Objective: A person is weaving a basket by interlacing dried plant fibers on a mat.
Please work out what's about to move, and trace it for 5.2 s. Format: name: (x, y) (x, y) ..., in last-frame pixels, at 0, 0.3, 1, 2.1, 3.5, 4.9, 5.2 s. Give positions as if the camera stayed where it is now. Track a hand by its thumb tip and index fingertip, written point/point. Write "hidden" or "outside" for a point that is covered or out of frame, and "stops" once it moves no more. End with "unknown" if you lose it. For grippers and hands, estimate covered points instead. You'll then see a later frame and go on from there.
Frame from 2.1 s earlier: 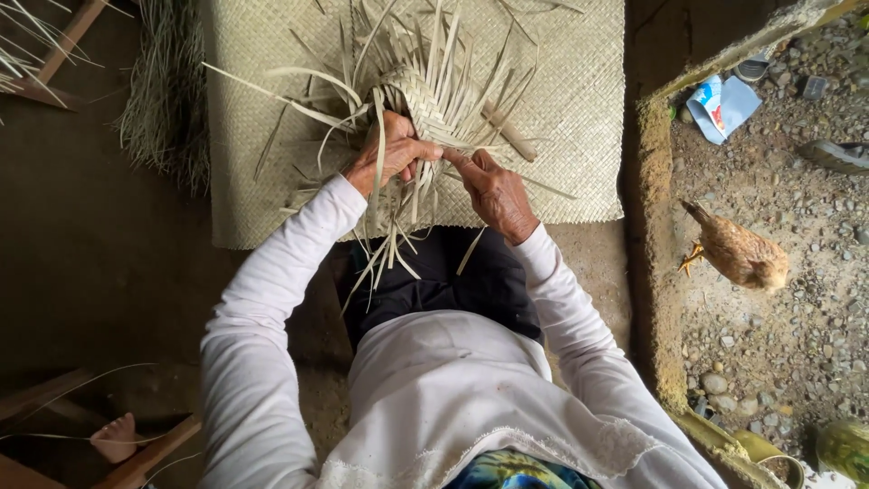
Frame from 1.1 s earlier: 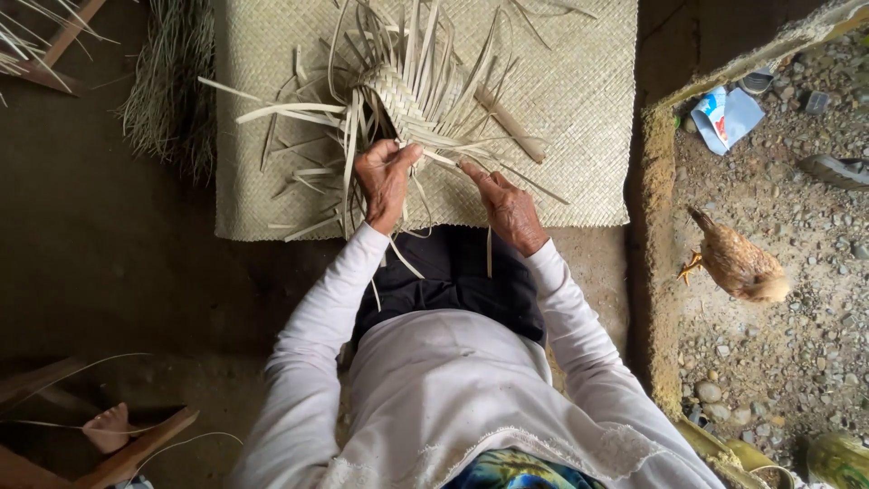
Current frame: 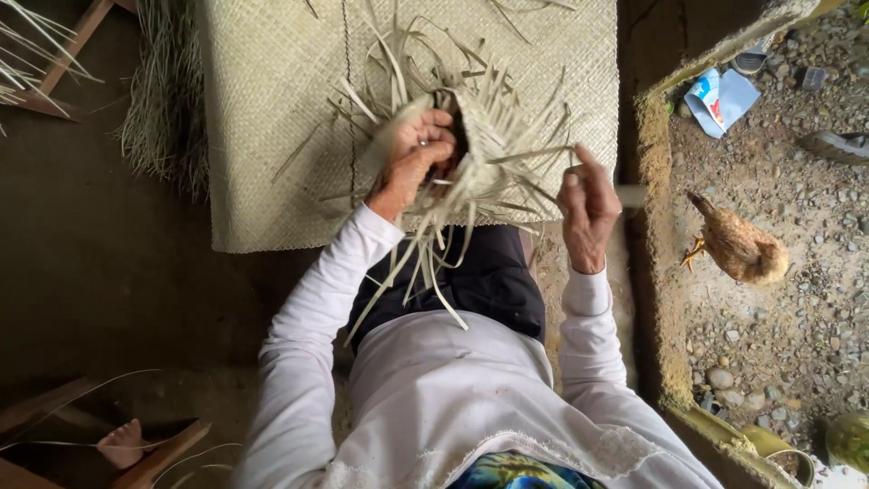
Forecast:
partly woven straw basket: (462, 136) (497, 145) (452, 127) (438, 102) stops
left hand: (451, 140)/(445, 108) (473, 163)/(478, 150) (462, 129)/(460, 138) (440, 142)/(439, 125) (377, 62)/(396, 72) (422, 96)/(451, 64) (431, 86)/(445, 74)
right hand: (573, 176)/(576, 147) (566, 244)/(612, 218) (527, 175)/(523, 168) (456, 161)/(457, 152) (452, 146)/(460, 146) stops

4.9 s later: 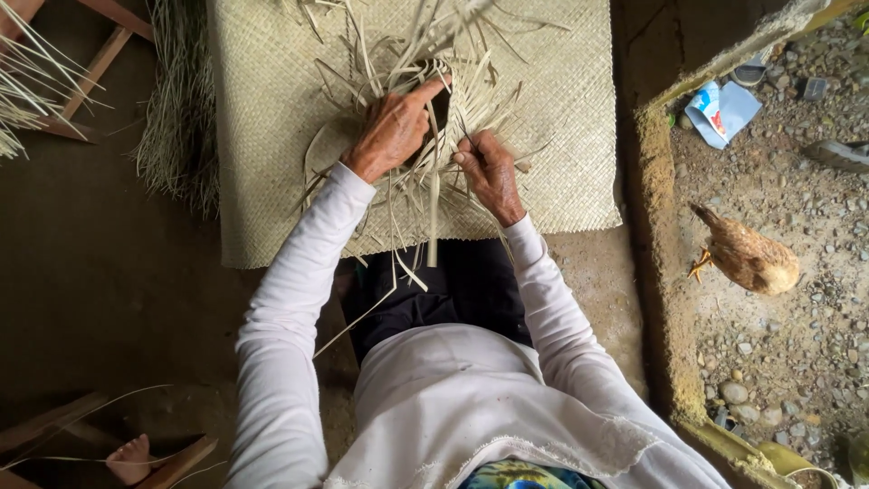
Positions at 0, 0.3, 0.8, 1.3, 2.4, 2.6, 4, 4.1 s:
partly woven straw basket: (440, 109) (441, 111) (439, 121) (434, 114) (440, 109) (439, 107) (444, 128) (446, 128)
left hand: (419, 106)/(445, 74) (427, 96)/(440, 84) (457, 69)/(458, 45) (448, 115)/(446, 96) (442, 128)/(448, 130) (450, 145)/(436, 146) (427, 150)/(437, 158) (431, 145)/(441, 156)
right hand: (453, 154)/(460, 154) (453, 157)/(459, 158) (455, 159)/(461, 159) (456, 153)/(463, 153) (461, 144)/(464, 147) (461, 142)/(463, 142) (457, 195)/(440, 179) (457, 199)/(453, 196)

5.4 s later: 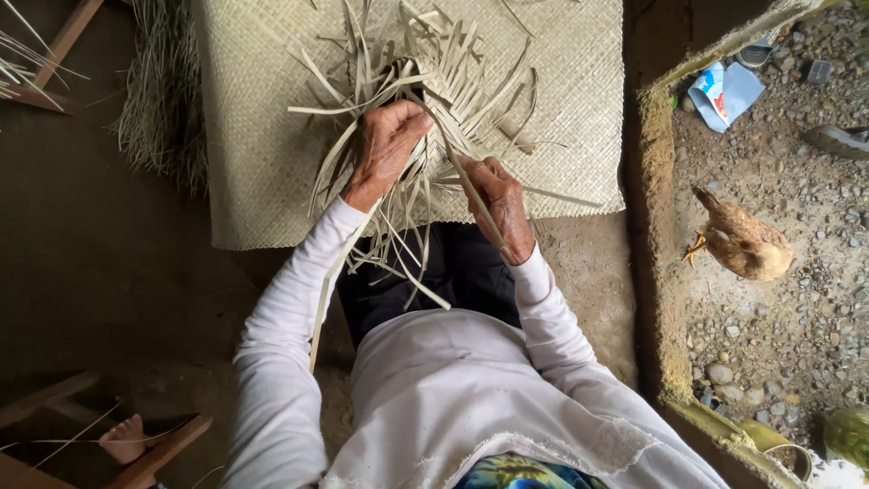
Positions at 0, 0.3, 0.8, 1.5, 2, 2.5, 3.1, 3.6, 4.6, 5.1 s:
partly woven straw basket: (425, 106) (425, 112) (435, 115) (430, 116) (434, 115) (436, 118) (440, 118) (441, 119) (456, 112) (456, 113)
left hand: (430, 119)/(433, 123) (434, 139)/(438, 123) (445, 139)/(448, 126) (446, 137)/(448, 123) (444, 142)/(448, 133) (458, 144)/(456, 133) (446, 161)/(459, 151) (449, 194)/(453, 188) (476, 164)/(484, 165) (469, 143)/(470, 143)
right hand: (465, 179)/(452, 163) (471, 178)/(460, 181) (473, 176)/(466, 179) (472, 177)/(461, 162) (470, 171)/(459, 174) (469, 157)/(476, 173) (476, 158)/(480, 159) (477, 157)/(478, 156) (490, 156)/(492, 151) (489, 161)/(491, 155)

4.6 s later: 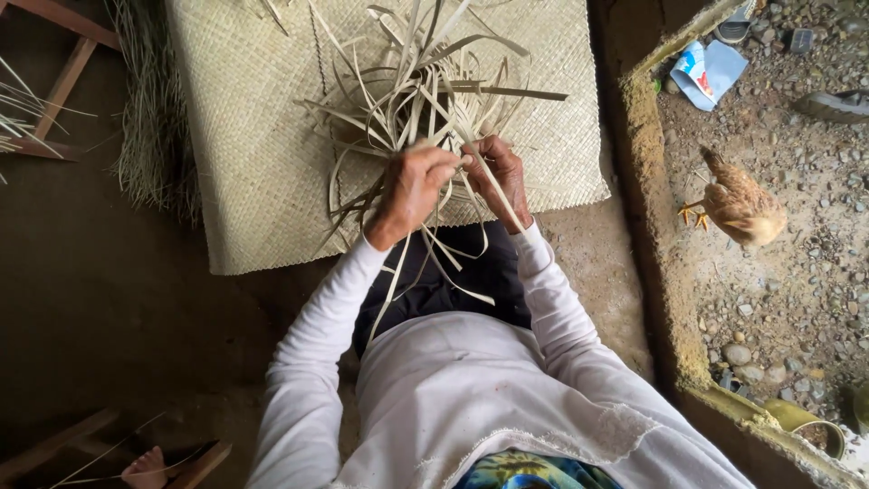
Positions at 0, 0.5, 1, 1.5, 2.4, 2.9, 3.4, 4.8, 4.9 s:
left hand: (449, 166)/(457, 165) (440, 146)/(441, 146) (440, 141)/(443, 139) (438, 139)/(437, 139) (440, 140)/(437, 136) (437, 141)/(435, 139) (442, 146)/(435, 139) (460, 139)/(439, 131) (451, 142)/(424, 132)

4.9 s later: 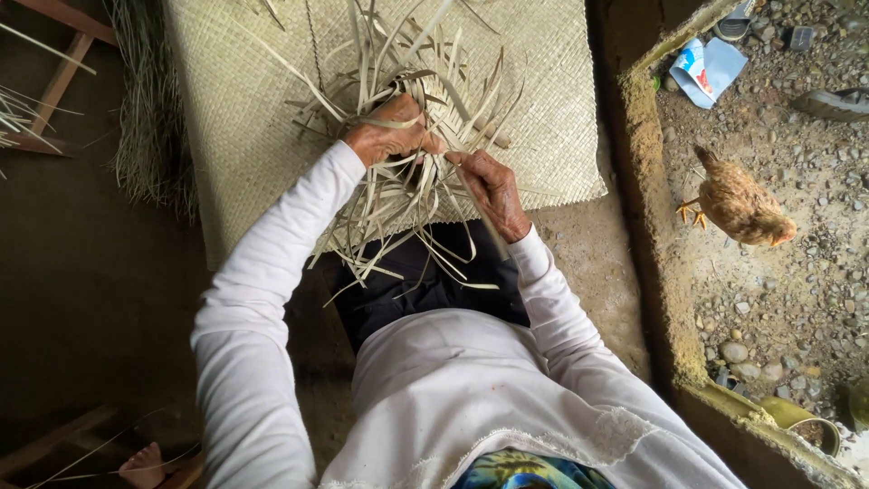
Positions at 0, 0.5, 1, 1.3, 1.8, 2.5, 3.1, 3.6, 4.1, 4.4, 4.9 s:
partly woven straw basket: (428, 128) (427, 125) (425, 124) (413, 120) (414, 115) (385, 110) (380, 109) (410, 116) (404, 126) (404, 128) (393, 132)
left hand: (448, 143)/(421, 133) (444, 114)/(437, 130) (397, 116)/(404, 122) (437, 153)/(437, 158) (438, 130)/(422, 135) (396, 114)/(392, 128) (381, 106)/(378, 108) (422, 127)/(400, 139) (325, 49)/(325, 51) (462, 18)/outside (439, 133)/(412, 135)
right hand: (461, 166)/(449, 157) (467, 176)/(449, 154) (471, 175)/(458, 150) (464, 169)/(452, 142) (450, 170)/(437, 141) (492, 237)/(472, 211) (536, 266)/(519, 244) (542, 265)/(532, 238) (553, 269)/(560, 241) (551, 305)/(538, 271) (533, 240)/(525, 221)

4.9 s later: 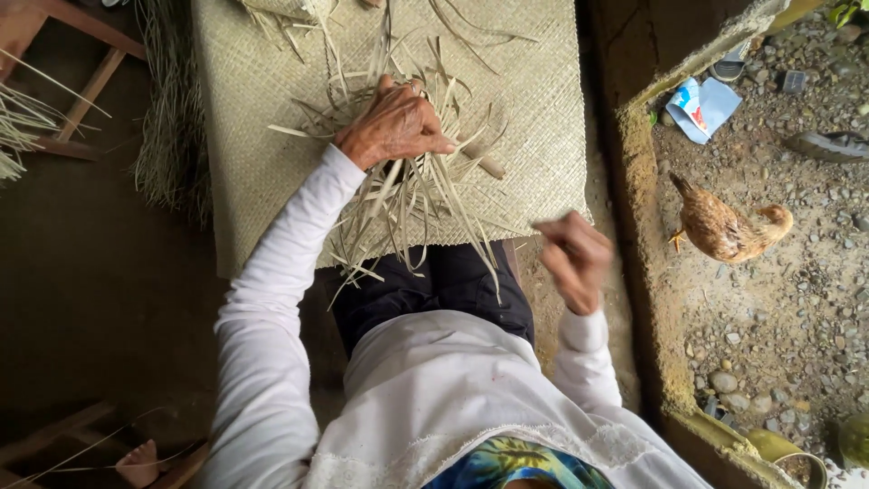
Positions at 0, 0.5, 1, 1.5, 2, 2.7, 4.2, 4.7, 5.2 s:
partly woven straw basket: (411, 143) (412, 145) (413, 143) (419, 143) (423, 147) (432, 134) stops
left hand: (454, 146)/(429, 147) (407, 84)/(401, 94) (372, 104)/(382, 114) (450, 113)/(494, 103) (399, 147)/(405, 154) (452, 154)/(442, 148) (442, 142)/(445, 130) (446, 135)/(442, 144) (444, 143)/(438, 154)
right hand: (538, 245)/(531, 228) (460, 204)/(460, 183) (527, 182)/(519, 168) (517, 198)/(513, 190) (492, 257)/(445, 238) (467, 132)/(460, 125) (476, 175)/(463, 158) (471, 183)/(458, 173) (476, 182)/(463, 172)

